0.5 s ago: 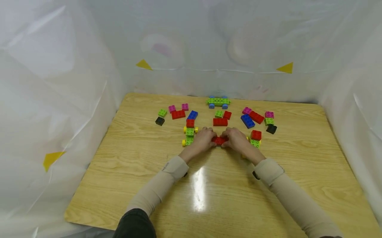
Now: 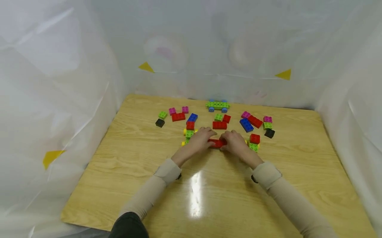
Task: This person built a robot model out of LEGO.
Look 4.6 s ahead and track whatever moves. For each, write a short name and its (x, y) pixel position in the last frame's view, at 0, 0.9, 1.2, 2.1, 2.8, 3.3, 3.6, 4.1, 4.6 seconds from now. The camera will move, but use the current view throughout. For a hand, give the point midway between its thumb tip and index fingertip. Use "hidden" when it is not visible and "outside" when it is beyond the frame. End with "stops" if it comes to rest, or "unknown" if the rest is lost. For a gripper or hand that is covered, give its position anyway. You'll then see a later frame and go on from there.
long red brick: (218, 143) (216, 144) (216, 143) (215, 135) (207, 132) stops
green car base with yellow wheels and red top brick: (190, 134) (190, 134) (190, 136) (193, 139) (195, 141) stops
left hand: (217, 138) (190, 124) (192, 124) (197, 127) (199, 129) stops
right hand: (222, 145) (213, 143) (214, 144) (213, 135) (204, 130) stops

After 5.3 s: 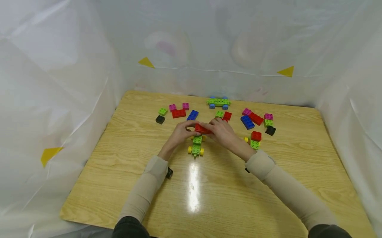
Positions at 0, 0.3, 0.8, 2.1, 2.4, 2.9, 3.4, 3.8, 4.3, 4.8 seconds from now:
long red brick: (209, 130) (211, 131) (212, 131) (214, 131) (215, 131) (216, 131) (218, 131) (218, 131) (222, 132) (222, 132)
green car base with yellow wheels and red top brick: (197, 142) (197, 142) (197, 142) (199, 143) (201, 143) (202, 143) (203, 143) (204, 143) (204, 146) (204, 148)
green car base with yellow wheels and red top brick: (255, 143) (255, 143) (254, 146) (237, 147) (234, 147) (232, 147) stops
left hand: (202, 128) (202, 128) (203, 128) (205, 129) (205, 129) (207, 129) (209, 129) (212, 129) (230, 134) (230, 134)
right hand: (206, 129) (228, 125) (258, 131) (238, 136) (235, 135) stops

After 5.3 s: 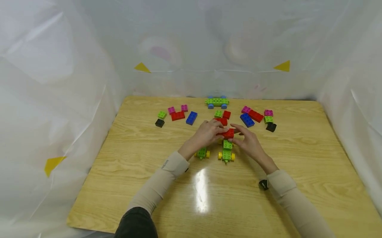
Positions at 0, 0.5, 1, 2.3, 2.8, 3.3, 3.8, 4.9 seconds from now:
small black brick: (271, 127) (271, 127) (271, 127) (271, 127) (271, 127) (271, 127) (257, 122) (236, 130)
left hand: (229, 133) (224, 132) (216, 129) (210, 130) stops
right hand: (232, 132) (232, 131) (233, 131) (236, 129) (268, 122) (271, 127) (257, 123) (235, 131)

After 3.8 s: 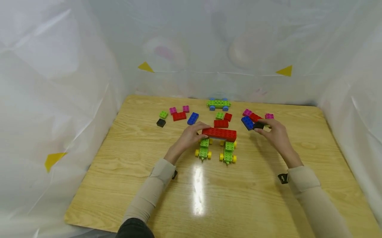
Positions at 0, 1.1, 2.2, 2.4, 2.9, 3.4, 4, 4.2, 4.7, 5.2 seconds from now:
small black brick: (259, 125) (237, 131) stops
small black brick: (161, 123) (161, 123) (161, 123) (161, 123) (161, 123) (161, 123) (161, 122) (161, 121) (170, 121) (193, 125)
left hand: (211, 132) (212, 132) (211, 132) (211, 132) (212, 132) (189, 119) (164, 121) (164, 121) (174, 121) (198, 126)
right hand: (258, 126) (237, 133) (235, 133) (233, 133) (229, 134) stops

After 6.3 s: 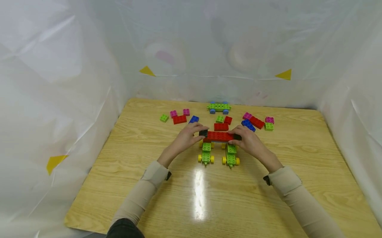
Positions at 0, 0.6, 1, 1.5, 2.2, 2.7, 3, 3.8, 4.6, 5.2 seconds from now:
small lime green brick: (164, 118) (164, 118) (164, 118) (164, 118) (164, 118) (164, 118) (164, 118) (167, 118) (172, 113) (212, 127)
left hand: (209, 133) (209, 134) (210, 134) (209, 134) (210, 134) (211, 135) (197, 123) (170, 117) (174, 112) (214, 128)

